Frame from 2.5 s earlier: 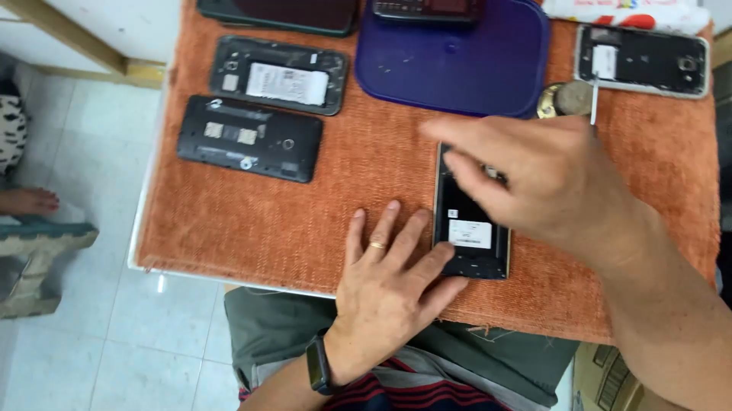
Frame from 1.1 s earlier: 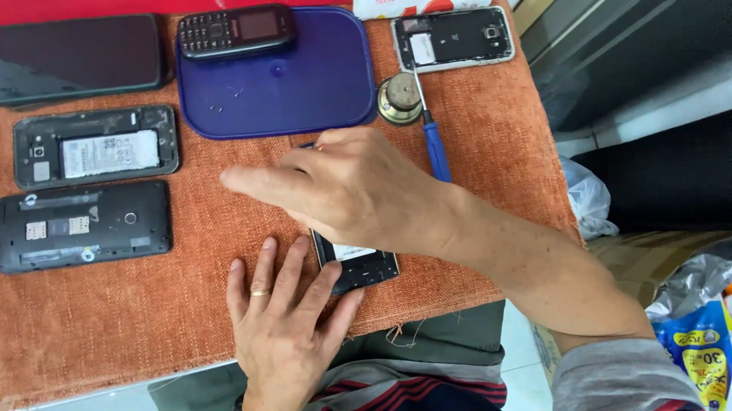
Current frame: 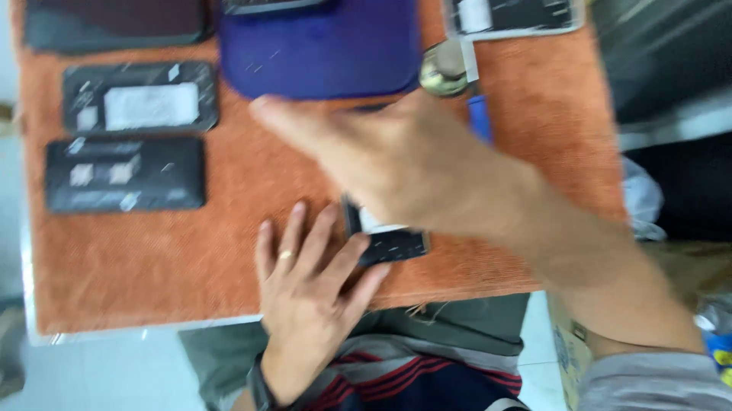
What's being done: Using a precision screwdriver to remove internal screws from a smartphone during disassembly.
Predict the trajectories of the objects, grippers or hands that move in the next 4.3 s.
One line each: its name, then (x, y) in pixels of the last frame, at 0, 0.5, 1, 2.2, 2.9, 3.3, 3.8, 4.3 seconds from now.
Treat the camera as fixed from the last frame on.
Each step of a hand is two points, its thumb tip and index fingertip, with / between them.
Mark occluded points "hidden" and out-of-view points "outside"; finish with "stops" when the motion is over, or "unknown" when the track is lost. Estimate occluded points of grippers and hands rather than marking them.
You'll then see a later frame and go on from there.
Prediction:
right hand: (335, 138)/(268, 110) (318, 126)/(279, 112) (320, 148)/(283, 141) (324, 130)/(290, 110) (320, 138)/(260, 130) (336, 123)/(276, 116) (309, 138)/(275, 120) (310, 135)/(303, 111)

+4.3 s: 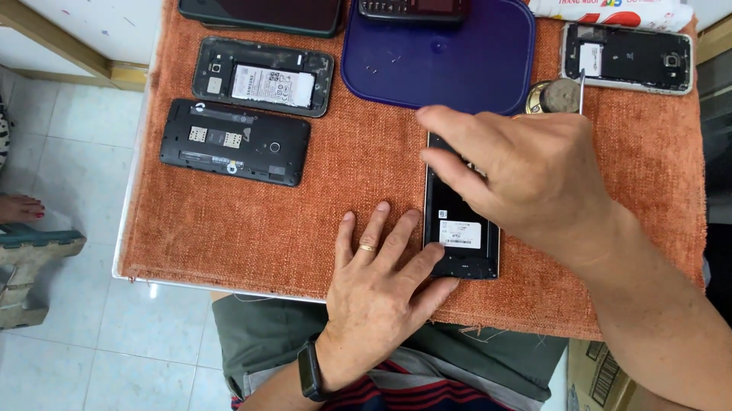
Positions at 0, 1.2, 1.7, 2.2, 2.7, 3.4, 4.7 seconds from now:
right hand: (426, 141)/(430, 118) (459, 140)/(408, 125) (435, 130)/(427, 123) (422, 142)/(431, 117) (448, 124)/(421, 103) (446, 127)/(420, 112) (432, 138)/(411, 122)

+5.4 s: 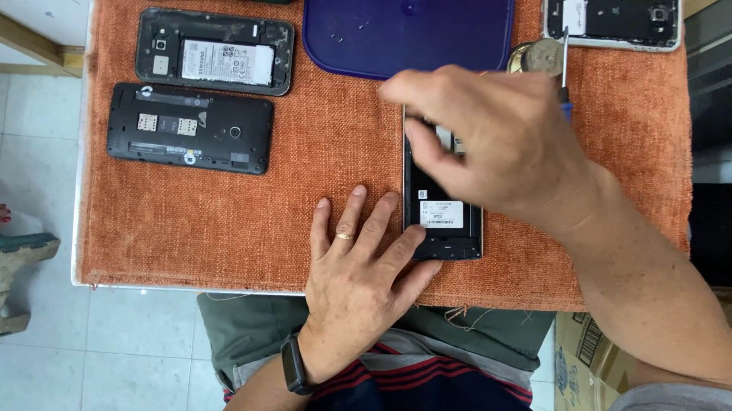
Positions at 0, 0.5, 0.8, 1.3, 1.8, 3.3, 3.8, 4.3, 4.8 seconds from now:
black and silver precision screwdriver: hidden hidden hidden hidden (424, 119) (432, 121) (445, 114) (441, 118) (471, 62)
left hand: (441, 258)/(420, 229) (444, 260)/(423, 230) (443, 260)/(423, 230) (442, 259)/(420, 230) (439, 258)/(420, 231) (441, 258)/(421, 229) (444, 258)/(423, 229) (445, 258)/(424, 229) (430, 284)/(418, 237)
right hand: (421, 95)/(395, 99) (409, 116)/(380, 89) (440, 118)/(388, 107) (422, 107)/(392, 87) (403, 117)/(387, 111) (436, 115)/(374, 64) (439, 93)/(391, 55) (446, 123)/(378, 63) (453, 61)/outside

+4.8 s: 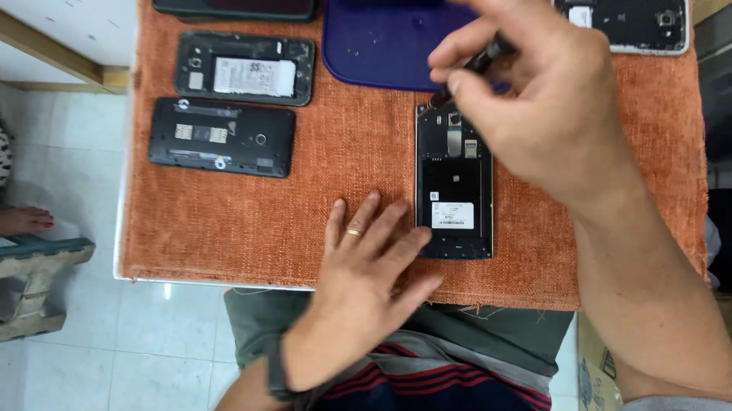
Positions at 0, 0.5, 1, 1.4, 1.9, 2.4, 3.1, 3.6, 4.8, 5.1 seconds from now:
black and silver precision screwdriver: (471, 69) (478, 31) (553, 27) (548, 65) (587, 54) (502, 113) (494, 116) (485, 122) (470, 127) (470, 126)
left hand: (439, 280)/(427, 235) (406, 101)/(397, 59) (371, 52)/(366, 52) outside (439, 271)/(435, 210) (442, 280)/(438, 222) stops
right hand: (455, 69)/outside (470, 14)/outside (555, 5)/(570, 41) (527, 43)/(528, 36) (557, 52)/(595, 52) (465, 106)/(483, 65) (461, 108)/(477, 70) (444, 113)/(473, 92) (462, 126)/(451, 116) (463, 126)/(438, 105)

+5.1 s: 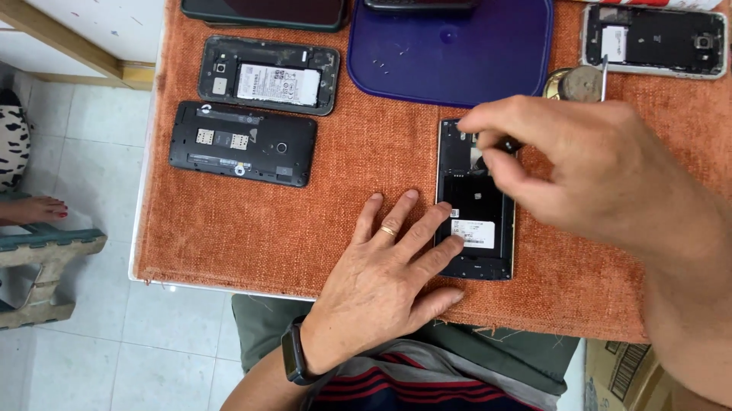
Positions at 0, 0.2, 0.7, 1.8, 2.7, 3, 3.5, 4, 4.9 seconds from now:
right hand: (493, 146)/(469, 124) (482, 151)/(472, 118) (499, 155)/(463, 131) (479, 143)/(473, 115) (477, 139)/(473, 110) (480, 137)/(471, 114) (503, 146)/(455, 128) (481, 134)/(475, 111) (490, 132)/(473, 109)

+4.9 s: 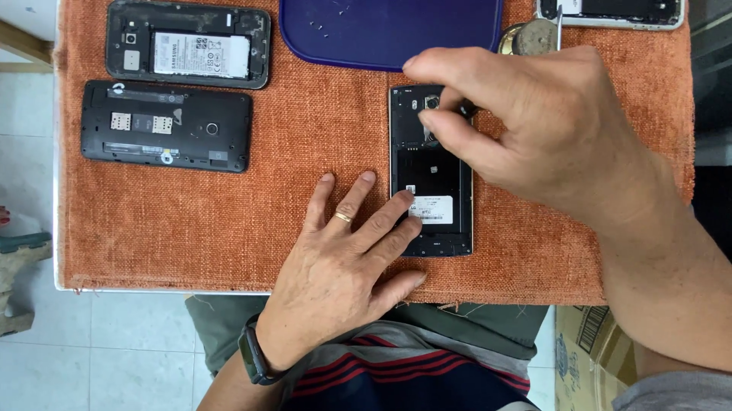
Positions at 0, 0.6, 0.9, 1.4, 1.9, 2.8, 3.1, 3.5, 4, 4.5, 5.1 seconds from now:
black and silver precision screwdriver: (460, 112) (458, 113) (458, 113) (447, 124) (451, 122) (468, 107) (467, 110) (459, 118) (454, 120) (451, 124) (465, 114)
left hand: (427, 275)/(418, 224) (426, 275)/(420, 222) (430, 284)/(423, 224) (428, 283)/(415, 227) (428, 294)/(415, 228) (430, 279)/(416, 227) (432, 274)/(418, 218) (430, 271)/(415, 221) (426, 262)/(413, 219) stops
right hand: (435, 98)/(412, 72) (435, 98)/(415, 55) (434, 104)/(416, 70) (445, 123)/(408, 83) (453, 116)/(415, 77) (438, 101)/(423, 74) (432, 97)/(425, 80) (438, 94)/(403, 87) (432, 108)/(403, 91) (452, 111)/(406, 82) (449, 82)/(427, 80)

